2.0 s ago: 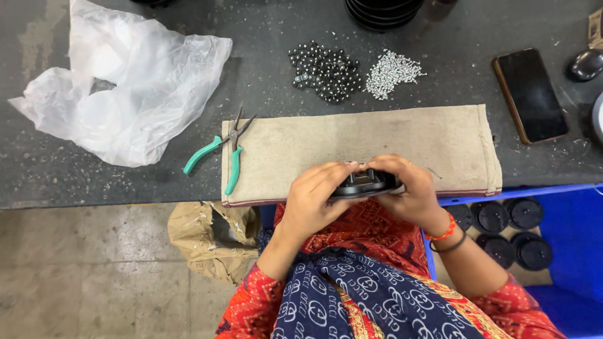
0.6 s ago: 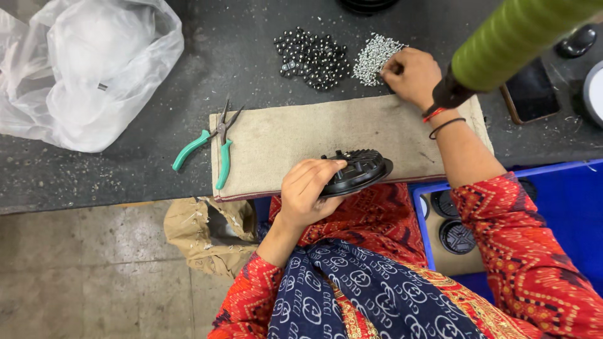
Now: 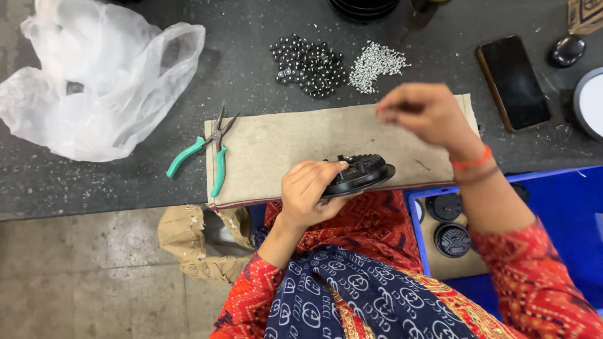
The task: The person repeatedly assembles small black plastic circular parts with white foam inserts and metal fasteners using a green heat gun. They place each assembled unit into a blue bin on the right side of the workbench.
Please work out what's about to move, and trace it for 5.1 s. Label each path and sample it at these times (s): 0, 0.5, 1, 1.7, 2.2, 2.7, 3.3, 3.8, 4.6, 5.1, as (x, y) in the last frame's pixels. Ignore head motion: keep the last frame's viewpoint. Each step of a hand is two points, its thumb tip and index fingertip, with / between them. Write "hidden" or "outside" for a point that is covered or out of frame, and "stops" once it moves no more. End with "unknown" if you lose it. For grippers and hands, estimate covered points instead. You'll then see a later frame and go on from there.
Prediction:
black round plastic housing: (360, 175) (342, 183) (354, 178) (352, 173) (356, 174) (352, 168) (474, 159) outside outside hidden
green electric screwdriver: (424, 8) (424, 8) (424, 8) (484, 128) (492, 147) (487, 83) outside outside outside (490, 26)
black round housing with white insert: (592, 104) (592, 104) (592, 104) (592, 104) (592, 104) (592, 104) (592, 104) (592, 104) outside hidden
small silver screw: (380, 115) (346, 186) (353, 183) (355, 176) (355, 172) (355, 169) hidden hidden hidden hidden
left hand: (350, 187)/(342, 164) (347, 192)/(340, 163) (340, 190)/(338, 163) (347, 187)/(340, 158) (342, 189)/(341, 157) (350, 182)/(338, 152) (366, 191)/(361, 165) (351, 54)/(347, 34) outside (298, 155)/(305, 149)
right hand: (388, 116)/(382, 110) (365, 191)/(350, 188) (445, 123)/(472, 93) (404, 148)/(435, 118) (393, 172)/(425, 133) (420, 143)/(421, 89) (484, 179)/(491, 149) (593, 158)/outside outside (499, 47)/(498, 34)

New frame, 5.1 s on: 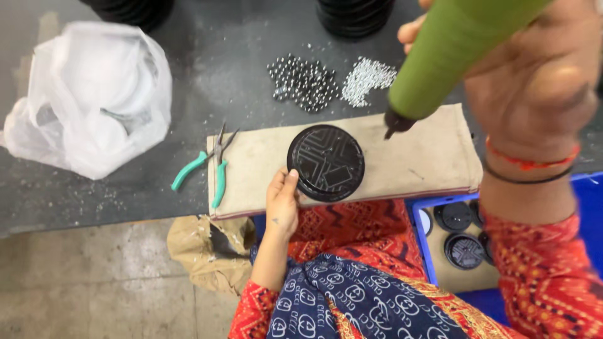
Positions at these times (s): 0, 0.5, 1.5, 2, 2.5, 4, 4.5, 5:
green electric screwdriver: (457, 47) (436, 63) (416, 73) (410, 77) (403, 81) (384, 88) (385, 88) (374, 91)
left hand: (294, 168)/(301, 162) (276, 116)/(274, 106) (328, 150)/(327, 146) (327, 154)/(324, 149) (325, 153)/(325, 142) (323, 157)/(323, 153) (306, 151)/(304, 141) (303, 154)/(301, 143)
right hand: (456, 66)/(456, 54) (375, 93)/(386, 79) (350, 108)/(361, 98) (349, 107)/(361, 96) (350, 106)/(360, 97) (329, 109)/(343, 100) (346, 100)/(358, 91) (337, 107)/(350, 98)

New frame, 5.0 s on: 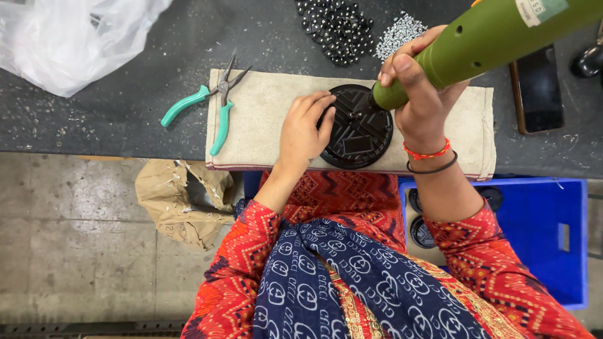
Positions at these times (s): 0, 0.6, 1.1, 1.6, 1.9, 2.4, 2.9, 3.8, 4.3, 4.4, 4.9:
green electric screwdriver: (476, 42) (453, 35) (547, 22) outside outside stops
black round plastic housing: (355, 126) (353, 127) (371, 125) (349, 106) stops
white round disc insert: hidden hidden hidden hidden hidden hidden hidden (257, 50) (370, 144) (378, 150) (390, 129)
translucent white plastic bag: (74, 40) (74, 40) (74, 40) (74, 40) outside outside outside outside stops
left hand: (332, 111)/(332, 97) (333, 113)/(332, 99) (353, 158)/(356, 123) (199, 11)/(199, 11) outside outside outside (245, 78)/(234, 57) (348, 171)/(365, 150) (349, 173)/(370, 154) (321, 103)/(317, 86)
right hand: (403, 58)/(420, 51) (390, 56)/(404, 45) (520, 9)/outside (485, 92)/(465, 98) (464, 109)/(453, 115) (449, 113)/(439, 115) (445, 114)/(436, 114) (421, 120)/(424, 117) (386, 168)/(379, 151) (400, 166)/(397, 145) (414, 142)/(425, 131)

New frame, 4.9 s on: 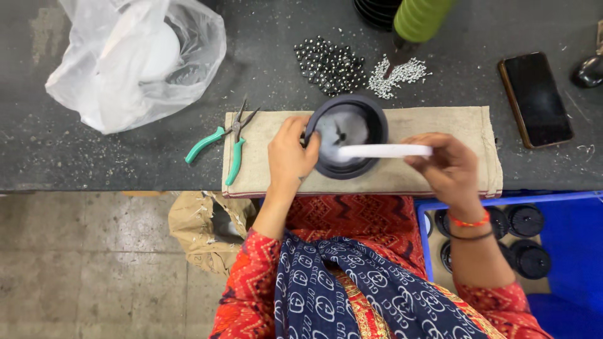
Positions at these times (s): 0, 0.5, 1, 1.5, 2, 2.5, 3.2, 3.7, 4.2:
black round plastic housing: (346, 136) (373, 160) (373, 160) (366, 180) (368, 183) (374, 170) (376, 169) (371, 165) (371, 173)
white round disc insert: (384, 151) (386, 173) (383, 165) hidden hidden hidden hidden hidden hidden
left hand: (319, 133)/(314, 119) (370, 188)/(365, 151) (370, 193)/(363, 153) (358, 196)/(359, 160) (356, 195)/(362, 162) (362, 188)/(367, 152) (366, 185)/(368, 151) (365, 178)/(363, 149) (361, 188)/(360, 159)
right hand: (409, 161)/(416, 151) (388, 172)/(408, 145) (374, 170)/(395, 157) (372, 184)/(377, 156) (369, 184)/(378, 157) (406, 95)/(407, 88) (415, 134)/(412, 125) (413, 141)/(404, 134) (437, 128)/(432, 121)

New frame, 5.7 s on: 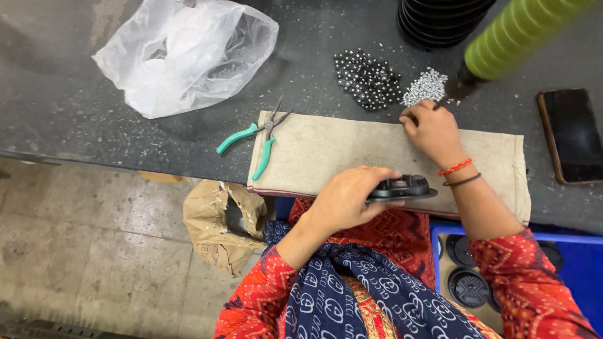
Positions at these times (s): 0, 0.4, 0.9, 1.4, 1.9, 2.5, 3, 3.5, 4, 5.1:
green electric screwdriver: (514, 36) (514, 36) (514, 36) (559, 64) (568, 137) (564, 142) (566, 137) (542, 64) (516, 41) (516, 41)
black round plastic housing: (399, 188) (387, 187) (383, 187) (398, 184) (396, 182) (394, 182) (398, 184) (380, 173) (392, 172) (388, 196)
left hand: (392, 203)/(393, 173) (388, 202)/(389, 171) (384, 201)/(390, 172) (381, 197)/(390, 168) (386, 197)/(390, 167) (387, 195)/(389, 165) (385, 199)/(388, 167) (373, 180)/(362, 157) (373, 188)/(363, 158) (379, 207)/(386, 180)
right hand: (401, 118)/(404, 115) (417, 191)/(410, 181) (418, 198)/(405, 189) (491, 79)/(516, 62) (468, 154)/(492, 134) (460, 158)/(483, 139) (437, 166)/(465, 145) (430, 156)/(450, 111) (409, 193)/(427, 157) (395, 203)/(397, 173)

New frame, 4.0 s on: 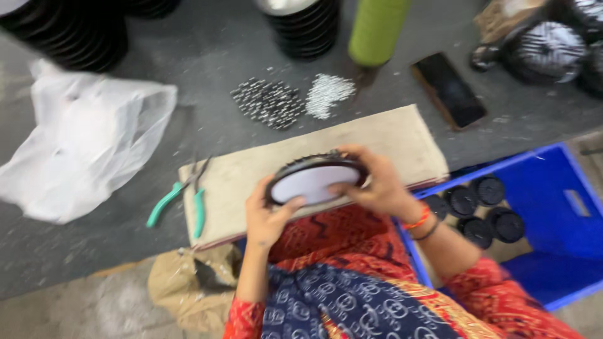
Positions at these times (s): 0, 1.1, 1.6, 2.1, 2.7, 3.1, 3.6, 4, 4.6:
black round plastic housing: (316, 177) (317, 200) (318, 189) (317, 188) (311, 196) (306, 199) stops
left hand: (304, 196)/(288, 173) (312, 213)/(305, 187) (321, 203)/(305, 179) (319, 204)/(304, 181) (319, 204)/(303, 181) (311, 207)/(300, 181) (312, 208)/(302, 184) (314, 206)/(302, 181) (320, 205)/(303, 184)
right hand: (336, 190)/(338, 153) (328, 203)/(317, 176) (345, 105)/(347, 99) (340, 100)/(342, 97) (330, 187)/(321, 181) (326, 197)/(311, 198) (335, 208)/(318, 203) (334, 204)/(321, 195) (329, 208)/(317, 201)

